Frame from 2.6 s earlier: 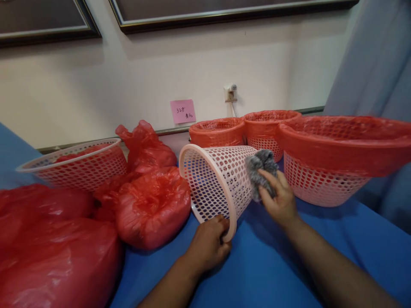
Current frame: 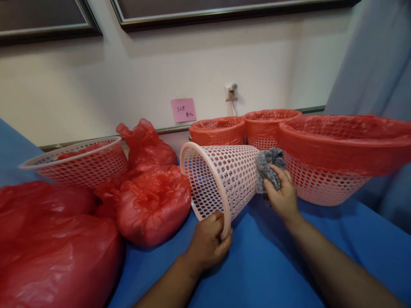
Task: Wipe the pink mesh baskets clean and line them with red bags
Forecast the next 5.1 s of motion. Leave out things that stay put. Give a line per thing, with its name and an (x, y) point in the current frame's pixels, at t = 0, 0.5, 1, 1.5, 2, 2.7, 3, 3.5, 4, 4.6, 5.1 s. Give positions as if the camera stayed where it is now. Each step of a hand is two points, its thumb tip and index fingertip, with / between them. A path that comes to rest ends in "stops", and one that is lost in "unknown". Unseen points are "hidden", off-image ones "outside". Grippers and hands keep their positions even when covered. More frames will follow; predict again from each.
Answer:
gray speckled cloth: (270, 169) (272, 171) (243, 202) (270, 174) (275, 171) (264, 172) (262, 173) (275, 172) (246, 205) (253, 182) (275, 173)
left hand: (229, 230)/(229, 238) (229, 236)/(230, 238) (235, 235)/(235, 224) (230, 230)/(232, 233) (231, 236)/(228, 240) (227, 229)/(233, 226) (234, 236)/(237, 234) unknown
right hand: (267, 181)/(267, 166) (267, 178)/(269, 166) (253, 227)/(240, 215) (266, 181)/(269, 167) (271, 176)/(274, 164) (265, 184)/(265, 171) (262, 190)/(263, 171) (271, 174)/(275, 164) (257, 232)/(244, 218) (257, 202)/(253, 184) (272, 173)/(275, 165)

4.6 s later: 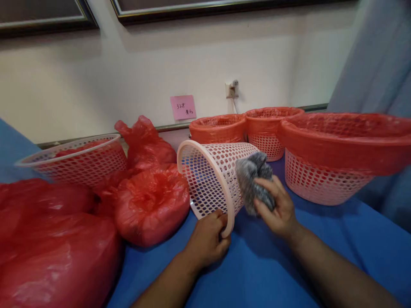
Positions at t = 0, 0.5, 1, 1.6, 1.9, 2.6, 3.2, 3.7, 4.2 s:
gray speckled cloth: (254, 181) (276, 172) (248, 193) (252, 201) (272, 170) (250, 192) (278, 167) (265, 170) (247, 202)
left hand: (227, 236)/(229, 235) (225, 242)/(232, 234) (234, 229)/(234, 227) (227, 240)/(233, 234) (222, 238)/(231, 232) (229, 236)/(232, 223) (231, 233)/(237, 232) (227, 238)/(235, 233) unknown
right hand: (258, 201)/(254, 182) (273, 171)/(276, 164) (257, 211)/(248, 195) (258, 229)/(247, 214) (270, 175)/(273, 163) (258, 210)/(250, 189) (274, 172)/(285, 155) (264, 190)/(260, 173) (252, 229)/(243, 212)

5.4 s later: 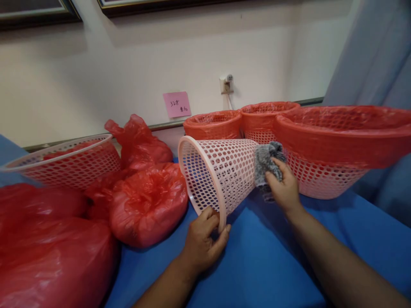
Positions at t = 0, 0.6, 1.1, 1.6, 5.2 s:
gray speckled cloth: (269, 166) (243, 185) (256, 176) (262, 168) (244, 198)
left hand: (227, 226)/(223, 237) (224, 231)/(222, 237) (222, 243)/(231, 230) unknown
right hand: (266, 174)/(268, 160) (253, 204)/(246, 186) (262, 193)/(258, 174) (264, 180)/(262, 166) (254, 217)/(244, 197)

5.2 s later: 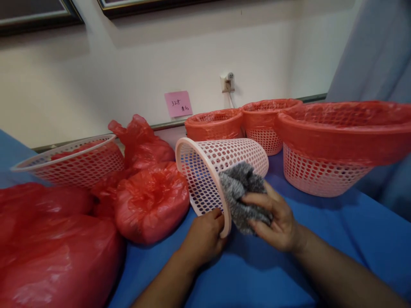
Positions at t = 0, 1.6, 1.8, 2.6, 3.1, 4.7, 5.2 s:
gray speckled cloth: (244, 196) (246, 203) (244, 206) (244, 199) (259, 175) (247, 190) (274, 166)
left hand: (228, 232)/(232, 228) (233, 235)/(237, 228) (235, 236)/(241, 217) (226, 238)/(231, 236) unknown
right hand: (254, 214)/(244, 195) (257, 228)/(246, 207) (259, 227)/(242, 212) (255, 213)/(245, 195) (264, 188)/(262, 170) (258, 203)/(252, 182) (274, 164)/(275, 156)

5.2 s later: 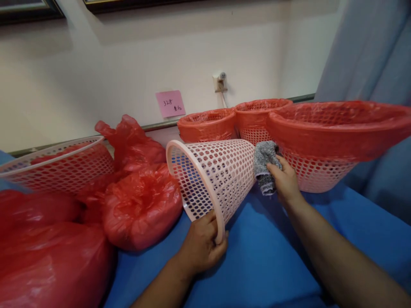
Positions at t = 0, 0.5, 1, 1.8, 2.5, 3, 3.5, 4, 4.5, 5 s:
gray speckled cloth: (267, 165) (265, 166) (239, 202) (240, 203) (264, 167) (265, 166) (236, 204) (271, 164) (247, 180) (242, 198)
left hand: (226, 234)/(227, 238) (219, 238)/(226, 234) (228, 233)/(234, 221) unknown
right hand: (267, 163)/(268, 155) (265, 166)/(265, 156) (250, 224)/(238, 205) (250, 225)/(238, 206) (263, 168)/(263, 157) (263, 168)/(263, 158) (247, 226)/(233, 209) (270, 162)/(269, 155) (255, 185)/(250, 171) (250, 210)/(241, 191)

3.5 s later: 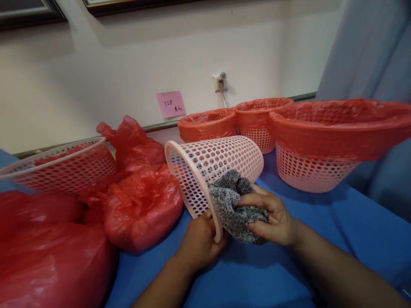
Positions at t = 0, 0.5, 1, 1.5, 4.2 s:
gray speckled cloth: (236, 205) (272, 164) (247, 180) (241, 199) (245, 191)
left hand: (228, 230)/(231, 224) (221, 230)/(228, 231) (218, 232)/(223, 237) (225, 230)/(233, 224) unknown
right hand: (246, 227)/(233, 210) (270, 162)/(270, 155) (255, 186)/(250, 172) (250, 211)/(241, 192) (254, 199)/(246, 182)

